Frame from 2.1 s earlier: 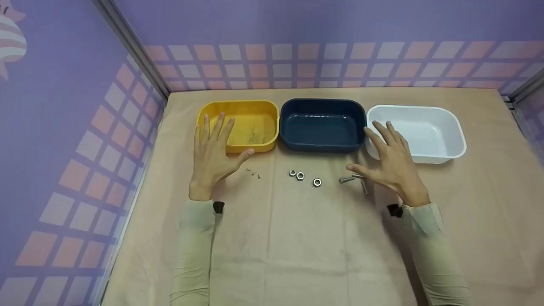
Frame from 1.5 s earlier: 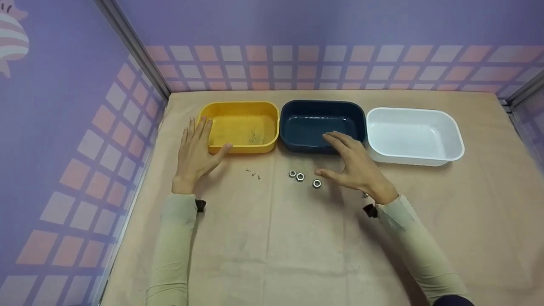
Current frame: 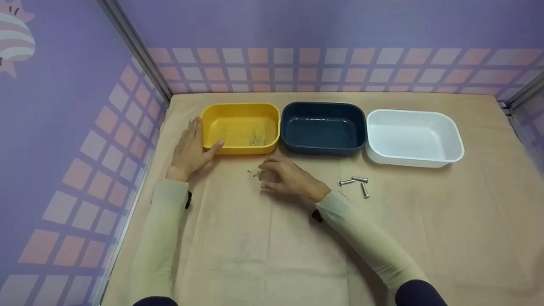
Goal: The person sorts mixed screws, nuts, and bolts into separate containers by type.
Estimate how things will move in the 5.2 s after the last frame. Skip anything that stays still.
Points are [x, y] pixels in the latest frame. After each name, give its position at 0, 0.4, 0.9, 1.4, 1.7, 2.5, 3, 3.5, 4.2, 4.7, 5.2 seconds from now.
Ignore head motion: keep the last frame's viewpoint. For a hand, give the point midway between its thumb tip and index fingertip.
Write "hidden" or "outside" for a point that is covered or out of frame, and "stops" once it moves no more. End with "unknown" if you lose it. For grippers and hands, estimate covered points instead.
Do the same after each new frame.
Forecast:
small screw: [260, 178] hidden hidden hidden [255, 176] [249, 151] [247, 141] [247, 130] [250, 121] [246, 143] [246, 143]
right hand: [257, 174] [255, 177] [255, 177] [255, 175] [253, 172] [247, 150] [244, 138] [245, 127] [247, 117] [246, 114] [246, 119]

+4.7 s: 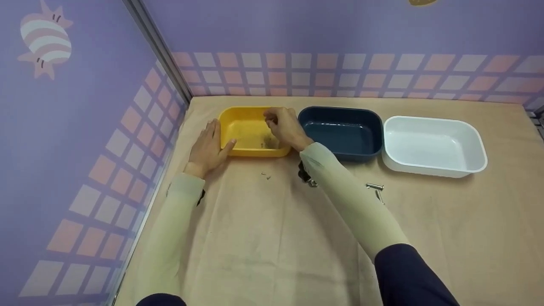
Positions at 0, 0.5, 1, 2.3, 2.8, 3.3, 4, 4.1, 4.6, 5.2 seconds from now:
small screw: [269, 178] [269, 178] [269, 178] hidden hidden [267, 177] [266, 176] [265, 176] [264, 175] [261, 163]
right hand: [262, 117] [262, 122] [263, 130] [266, 162] [266, 173] [264, 175] [265, 175] [264, 174] [262, 172] [259, 160]

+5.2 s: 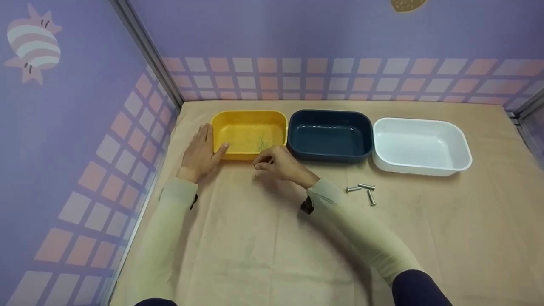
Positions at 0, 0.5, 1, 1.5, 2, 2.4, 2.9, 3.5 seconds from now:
small screw: [254, 166] [251, 151] [250, 141] [250, 134] [249, 127] [256, 120] stops
right hand: [252, 163] [248, 148] [247, 138] [248, 131] [247, 123] [253, 116] stops

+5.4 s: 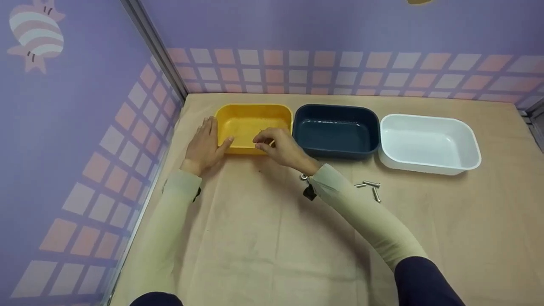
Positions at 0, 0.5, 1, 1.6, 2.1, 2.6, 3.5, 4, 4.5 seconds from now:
right hand: [252, 141] [256, 154] [259, 163] [260, 167] [257, 167] [257, 169] [258, 167] [260, 161] [261, 161]

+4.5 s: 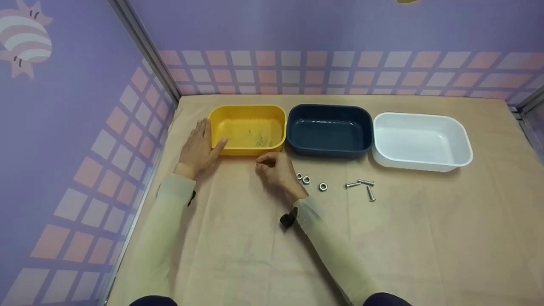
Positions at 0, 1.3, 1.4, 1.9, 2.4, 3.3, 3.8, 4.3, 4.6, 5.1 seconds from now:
small screw: [257, 165] [258, 138] [258, 135] [256, 125] [254, 124] [255, 124] [254, 130] [254, 137] stops
right hand: [256, 162] [255, 134] [255, 131] [252, 121] [251, 119] [251, 118] [250, 118] [258, 114] [267, 114] [279, 121]

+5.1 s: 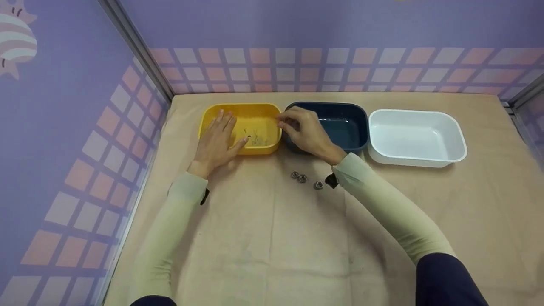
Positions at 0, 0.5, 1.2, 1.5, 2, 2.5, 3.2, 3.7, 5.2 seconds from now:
silver hex nut: [318, 185] [318, 185] [318, 185] [318, 185] [318, 185] [320, 185] [320, 184] [320, 182] [321, 151]
left hand: [238, 125] [258, 122] [284, 122] [288, 121] [291, 121] unknown
right hand: [274, 120] [290, 133] [308, 154] [311, 163] [315, 177] [314, 184] [314, 183] [315, 181] [316, 150]

